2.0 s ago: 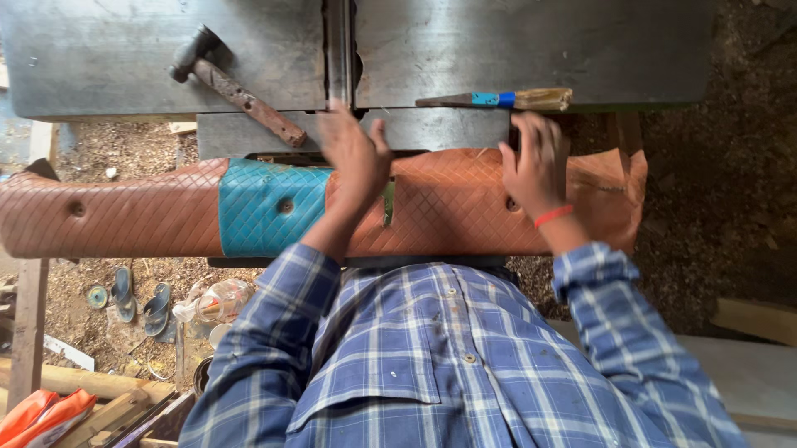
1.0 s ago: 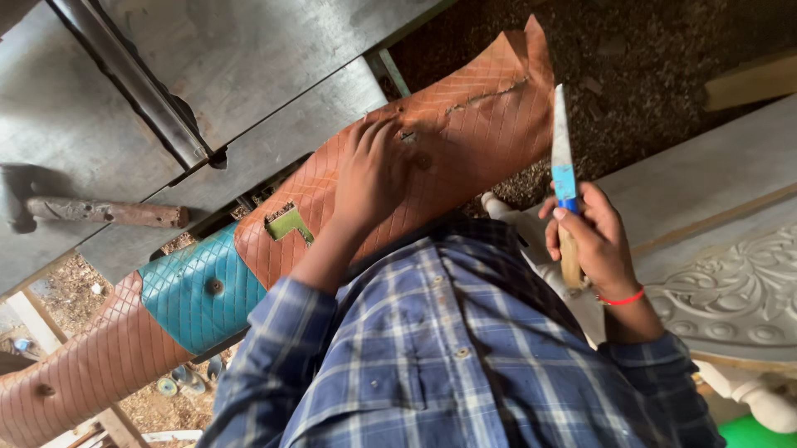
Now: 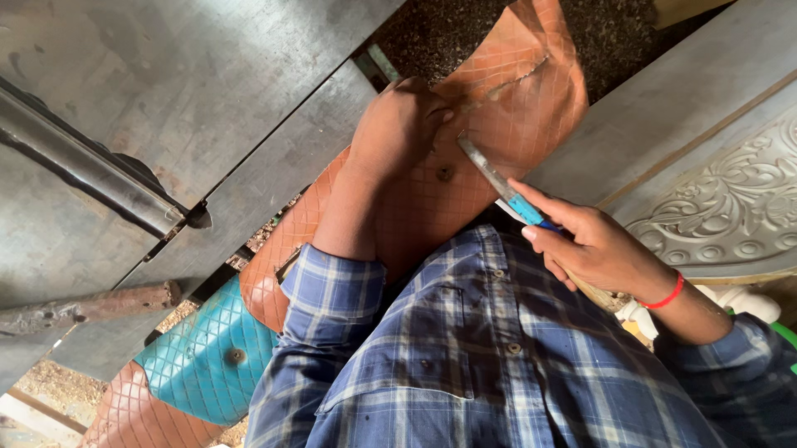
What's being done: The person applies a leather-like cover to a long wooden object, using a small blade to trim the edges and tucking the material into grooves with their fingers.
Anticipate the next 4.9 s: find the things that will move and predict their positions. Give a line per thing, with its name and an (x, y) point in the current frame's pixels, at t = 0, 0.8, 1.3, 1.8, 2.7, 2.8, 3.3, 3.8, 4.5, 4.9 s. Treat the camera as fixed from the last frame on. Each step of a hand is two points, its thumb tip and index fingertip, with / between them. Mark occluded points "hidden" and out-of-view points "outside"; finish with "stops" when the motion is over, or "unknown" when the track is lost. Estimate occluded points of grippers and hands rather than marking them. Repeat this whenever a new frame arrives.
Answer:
blade with blue-taped wooden handle: (536, 218) (534, 220) (533, 210) (533, 203) (529, 209) (529, 209) (527, 193) (535, 212) (536, 204) (539, 204)
left hand: (449, 112)/(446, 109) (450, 115)/(437, 112) (446, 107)/(440, 95) (439, 126)/(423, 133) (438, 136)/(422, 137) (438, 136)/(424, 135) (440, 138)/(424, 135) stops
right hand: (529, 240)/(505, 181) (512, 230)/(501, 168) (510, 218)/(501, 164) (511, 214)/(508, 159) (508, 219)/(503, 165) (510, 220)/(508, 166) (514, 207)/(508, 163) (511, 221)/(510, 170) (524, 221)/(519, 170) (512, 215)/(508, 164)

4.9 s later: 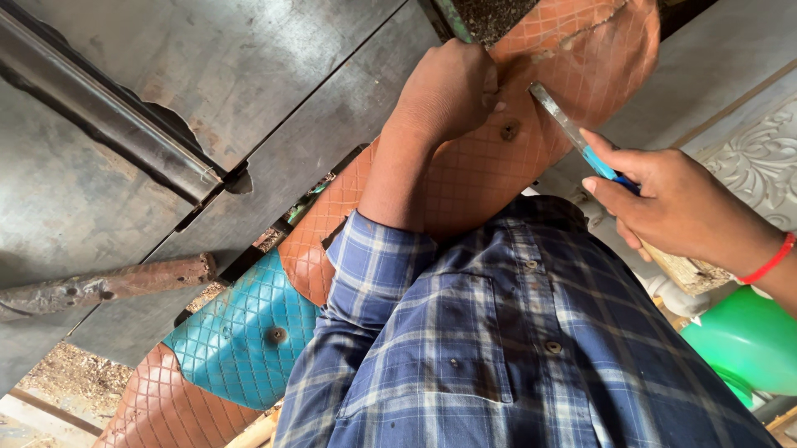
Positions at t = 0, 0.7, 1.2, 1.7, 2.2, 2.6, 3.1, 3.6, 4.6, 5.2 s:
blade with blue-taped wooden handle: (616, 177) (589, 185) (586, 184) (578, 192) (571, 185) (574, 183) (574, 167) (582, 168) (583, 164) (570, 174)
left hand: (500, 104)/(482, 101) (498, 106)/(484, 104) (488, 102)/(481, 105) (489, 111)/(475, 105) (482, 109)/(475, 105) (480, 109)/(465, 108) (478, 114)/(460, 112) (460, 108)/(459, 113) (476, 114)/(463, 107) (476, 112)/(462, 107)
right hand: (579, 189)/(574, 133) (566, 198)/(559, 137) (567, 198)/(559, 138) (560, 201)/(559, 147) (556, 190)/(550, 138) (557, 187)/(553, 135) (555, 175)/(568, 131) (551, 169)/(549, 130) (552, 160)/(537, 152) (550, 173)/(555, 134)

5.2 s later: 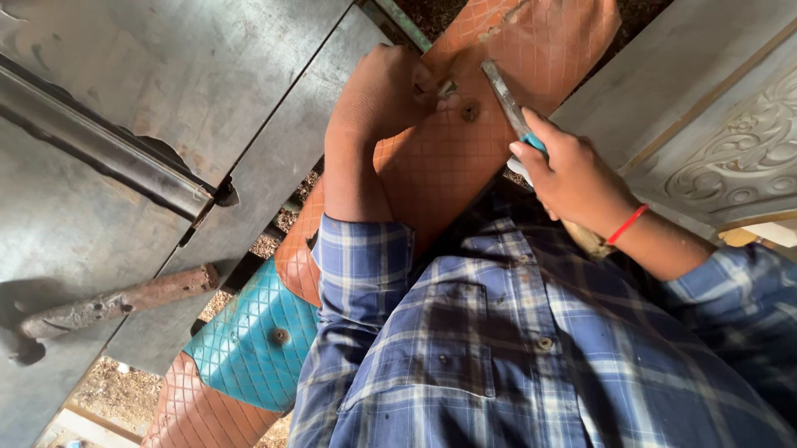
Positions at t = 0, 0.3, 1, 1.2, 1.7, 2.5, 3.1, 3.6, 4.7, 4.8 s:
blade with blue-taped wooden handle: (540, 151) (555, 155) outside (606, 12) (594, 10) (663, 14) (615, 90) (607, 91) (605, 95) (604, 97)
long panel with brown and teal leather cover: (293, 280) (292, 272) (317, 284) (322, 283) (330, 303) (324, 307) (270, 290) (256, 288) stops
left hand: (440, 103)/(425, 99) (437, 106)/(410, 102) (458, 75)/(453, 72) (442, 75)/(439, 75) (438, 81)/(434, 78) (471, 63)/(450, 38) (488, 4)/outside outside (478, 47)/(443, 29) (480, 48)/(441, 30)
right hand: (519, 153)/(522, 113) (536, 131)/(498, 122) (568, 29)/outside (560, 26)/(565, 32) (555, 39)/(575, 44) (624, 22)/outside (595, 109)/(574, 49) (582, 108)/(569, 58) (588, 106)/(577, 58) (583, 115)/(572, 75)

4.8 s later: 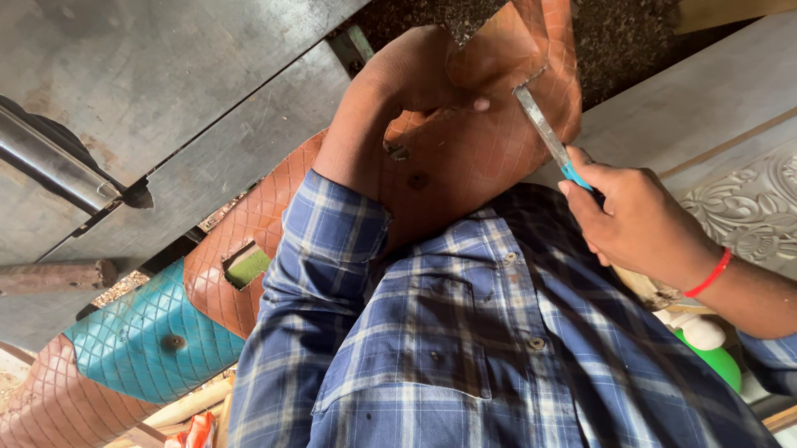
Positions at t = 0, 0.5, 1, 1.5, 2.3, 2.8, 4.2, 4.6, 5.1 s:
blade with blue-taped wooden handle: (583, 184) (595, 179) (590, 184) (600, 180) (595, 164) (589, 162) (587, 163) (572, 174) (568, 158)
long panel with brown and teal leather cover: (202, 304) (198, 301) (193, 299) (191, 300) (200, 303) (194, 302) (200, 299) (192, 302) (186, 296)
left hand: (482, 111)/(448, 84) (458, 128)/(427, 96) (448, 130)/(417, 98) (446, 127)/(415, 98) (447, 120)/(418, 88) (448, 117)/(419, 86) (445, 126)/(422, 93) stops
right hand: (563, 197)/(557, 156) (587, 188)/(592, 142) (573, 194)/(554, 158) (576, 189)/(562, 153) (580, 163)/(590, 130) (566, 161)/(587, 154) (568, 156)/(583, 138) (539, 162)/(566, 145) (548, 149)/(568, 148)

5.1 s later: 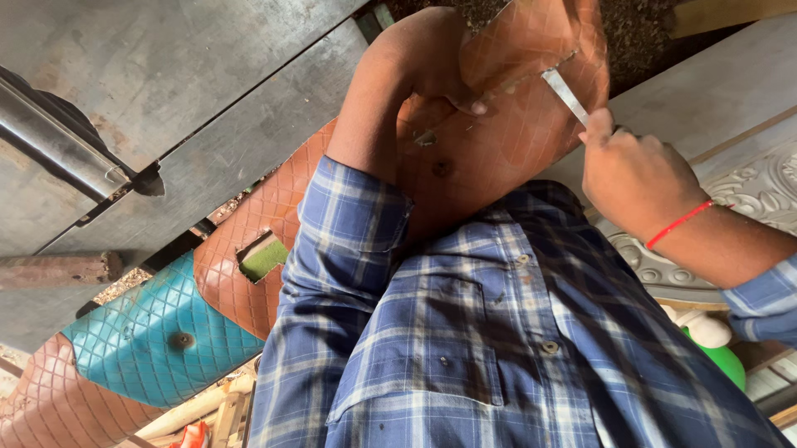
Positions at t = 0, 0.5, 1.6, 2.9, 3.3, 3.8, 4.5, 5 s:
blade with blue-taped wooden handle: (608, 147) (616, 156) (628, 149) (606, 167) (628, 161) (529, 186) (496, 172) (495, 170)
long panel with brown and teal leather cover: (210, 299) (207, 302) (212, 294) (254, 295) (282, 313) (333, 314) (307, 331) (301, 328)
left hand: (469, 119)/(447, 84) (467, 120)/(447, 84) (472, 112)/(452, 75) (470, 100)/(425, 23) (508, 88)/(469, 4) (416, 162)/(394, 135) (437, 211)/(427, 187) (431, 208)/(422, 184)
right hand: (586, 138)/(607, 136) (579, 143)/(612, 142) (582, 133)/(615, 146) (595, 162)/(585, 136) (618, 163)/(614, 117) (529, 192)/(520, 164) (485, 108)/(488, 106) (500, 90)/(479, 101)

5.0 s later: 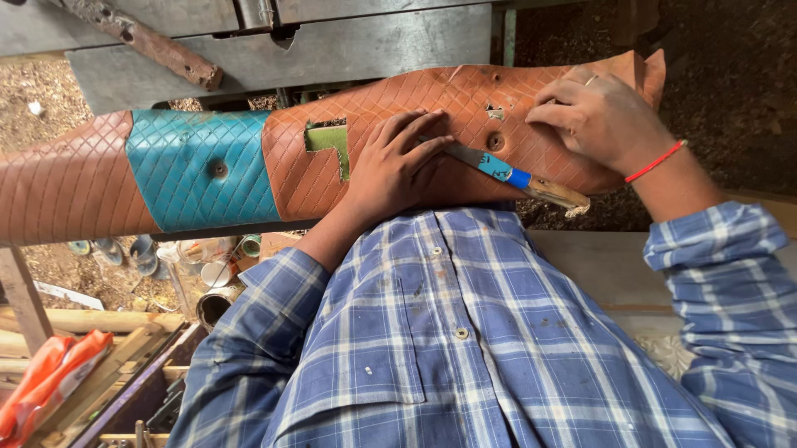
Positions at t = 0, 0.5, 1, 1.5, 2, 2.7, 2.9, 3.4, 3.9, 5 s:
blade with blue-taped wooden handle: (507, 173) (503, 175) (502, 177) (503, 190) (497, 195) (517, 193) (511, 182) (505, 190) (514, 180) (518, 180)
long panel with brown and teal leather cover: (271, 167) (270, 168) (271, 170) (284, 194) (291, 193) (295, 201) (292, 195) (271, 183) (283, 168) (291, 162)
left hand: (439, 163)/(449, 138) (437, 162)/(448, 138) (437, 162)/(445, 141) (434, 176)/(445, 148) (438, 183)/(443, 164) (442, 187)/(454, 160) (442, 179)/(450, 152) (448, 155)/(449, 128) (532, 132)/(535, 130) (537, 124)/(532, 123)
right hand: (555, 124)/(535, 117) (559, 107)/(538, 112) (561, 112)/(538, 117) (547, 128)/(515, 133) (534, 131)/(540, 119) (541, 129)/(549, 124) (544, 128)/(542, 121) (573, 119)/(591, 105) (566, 127)/(569, 103) (535, 207)/(557, 179)

